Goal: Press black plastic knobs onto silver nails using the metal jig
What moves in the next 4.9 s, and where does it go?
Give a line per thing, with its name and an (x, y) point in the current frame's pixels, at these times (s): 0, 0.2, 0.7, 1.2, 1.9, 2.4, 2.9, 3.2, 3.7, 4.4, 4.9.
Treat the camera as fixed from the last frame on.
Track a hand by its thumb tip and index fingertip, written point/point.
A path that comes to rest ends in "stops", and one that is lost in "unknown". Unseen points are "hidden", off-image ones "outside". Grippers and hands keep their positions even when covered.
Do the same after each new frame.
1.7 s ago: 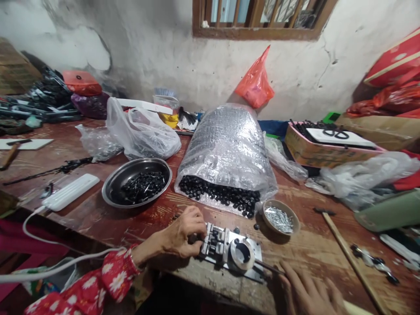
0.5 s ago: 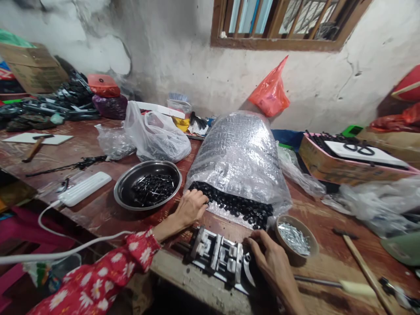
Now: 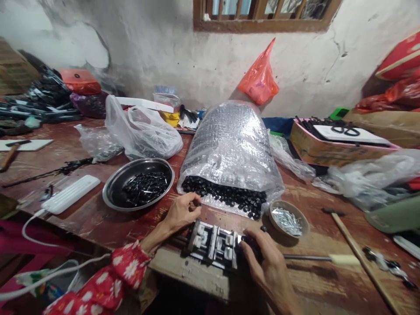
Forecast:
black plastic knob: (193, 207) (199, 228) (202, 242) (201, 241) (200, 243) (200, 243) hidden hidden hidden hidden hidden
black plastic knob: (243, 239) (231, 248) (223, 252) (222, 252) (223, 250) (223, 250) hidden hidden hidden hidden hidden
black plastic knob: hidden hidden hidden hidden hidden (194, 197) (200, 226) (202, 229) stops
black plastic knob: hidden hidden hidden hidden hidden (253, 235) (225, 236) stops
left hand: (198, 207)/(201, 204) (200, 225)/(206, 224) (200, 244)/(205, 241) (197, 243)/(203, 242) (190, 204)/(193, 201) (194, 198)/(196, 197) (197, 228)/(204, 227) (199, 230)/(208, 229) (202, 230)/(207, 231) stops
right hand: (245, 242)/(244, 234) (236, 249)/(232, 244) (228, 254)/(224, 250) (228, 254)/(224, 248) (263, 228)/(258, 230) (257, 230)/(255, 229) (230, 238)/(223, 235) (227, 237)/(222, 240) stops

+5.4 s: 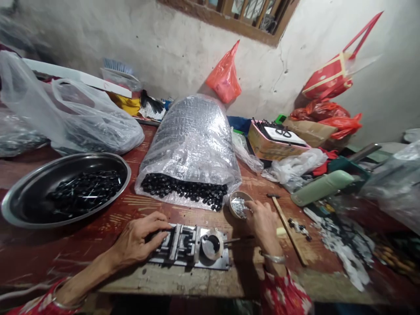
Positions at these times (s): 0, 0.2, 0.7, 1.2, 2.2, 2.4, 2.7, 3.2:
silver nails: hidden hidden hidden (240, 207) (220, 214) (194, 229) (176, 227) (177, 229)
left hand: (163, 232)/(172, 229) (163, 232)/(171, 230) (164, 232)/(171, 229) (164, 232)/(171, 228) (162, 229)/(168, 223) (161, 226)/(167, 221) (154, 230)/(161, 225) (152, 233)/(159, 229)
right hand: (246, 210)/(242, 208) (245, 209)/(243, 212) (240, 209)/(238, 211) (241, 209)/(240, 211) (221, 215)/(220, 220) (198, 228)/(197, 235) (182, 229)/(178, 235) (182, 229)/(180, 234)

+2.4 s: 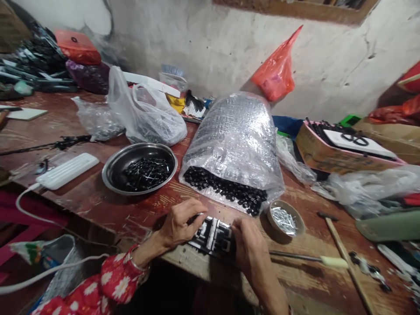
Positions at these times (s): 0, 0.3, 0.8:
silver nails: (232, 227) (213, 220) (214, 222)
left hand: (202, 215)/(208, 212) (195, 217)/(201, 215) (193, 219)/(199, 217)
right hand: (236, 227)/(235, 234) (219, 224)/(215, 228) (220, 223)/(217, 228)

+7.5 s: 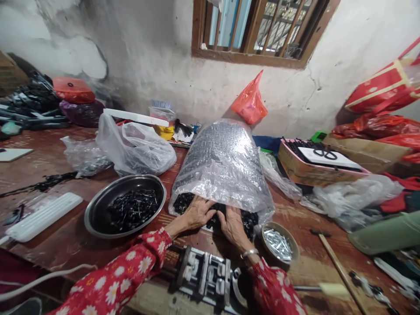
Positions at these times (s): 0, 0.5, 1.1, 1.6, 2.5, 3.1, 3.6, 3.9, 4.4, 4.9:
black plastic knob: hidden hidden hidden (180, 240) (181, 233) (192, 261) (192, 268) (192, 267) (192, 274) (194, 273)
black plastic knob: hidden hidden hidden (245, 246) (251, 246) (236, 279) (223, 284) (222, 282) (218, 283) (216, 281)
left hand: (215, 212)/(219, 202) (214, 218)/(218, 207) (186, 227)/(186, 223) (178, 237)/(183, 234) (183, 237)/(184, 236) (193, 263)/(198, 259) (190, 268)/(196, 264) (191, 270)/(196, 266) (189, 275)/(194, 274) (192, 270)/(194, 274)
right hand: (219, 210)/(222, 198) (221, 216)/(222, 203) (250, 256)/(245, 256) (248, 253)/(243, 245) (252, 250)/(251, 253) (242, 278)/(240, 270) (227, 288)/(223, 283) (226, 288)/(223, 284) (222, 287)/(219, 284) (220, 285)/(217, 284)

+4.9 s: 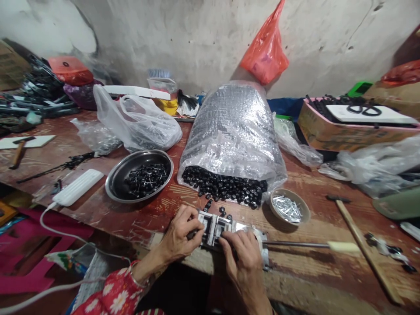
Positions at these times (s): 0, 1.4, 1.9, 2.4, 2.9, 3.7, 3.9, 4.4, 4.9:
black plastic knob: hidden hidden hidden hidden (206, 205) (206, 205) (209, 199) (208, 196) (202, 221)
black plastic knob: (222, 210) (222, 210) (222, 210) (222, 210) (222, 210) (222, 210) (222, 210) (221, 207) (225, 227)
left hand: (200, 228)/(202, 231) (199, 228)/(202, 229) (200, 228)/(202, 229) (198, 227)/(200, 230) (198, 226)/(200, 229) (199, 210)/(199, 213) (207, 201)/(209, 202) (207, 198)/(211, 195) (200, 222)/(205, 223)
right hand: (225, 240)/(222, 239) (225, 241)/(222, 236) (226, 243)/(223, 235) (228, 243)/(224, 237) (225, 242)/(222, 237) (228, 234)/(226, 229) (227, 209)/(228, 212) (225, 205)/(222, 204) (230, 229)/(224, 227)

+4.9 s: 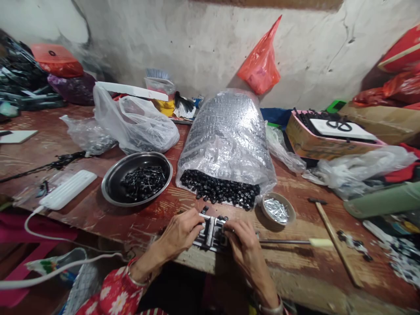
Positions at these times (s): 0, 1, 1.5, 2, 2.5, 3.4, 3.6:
right hand: (229, 230)/(223, 228) (226, 228)/(221, 226) (224, 228)/(222, 229) (223, 228)/(221, 227) (230, 226)/(226, 226) (275, 205)/(271, 208) (279, 206)/(273, 206)

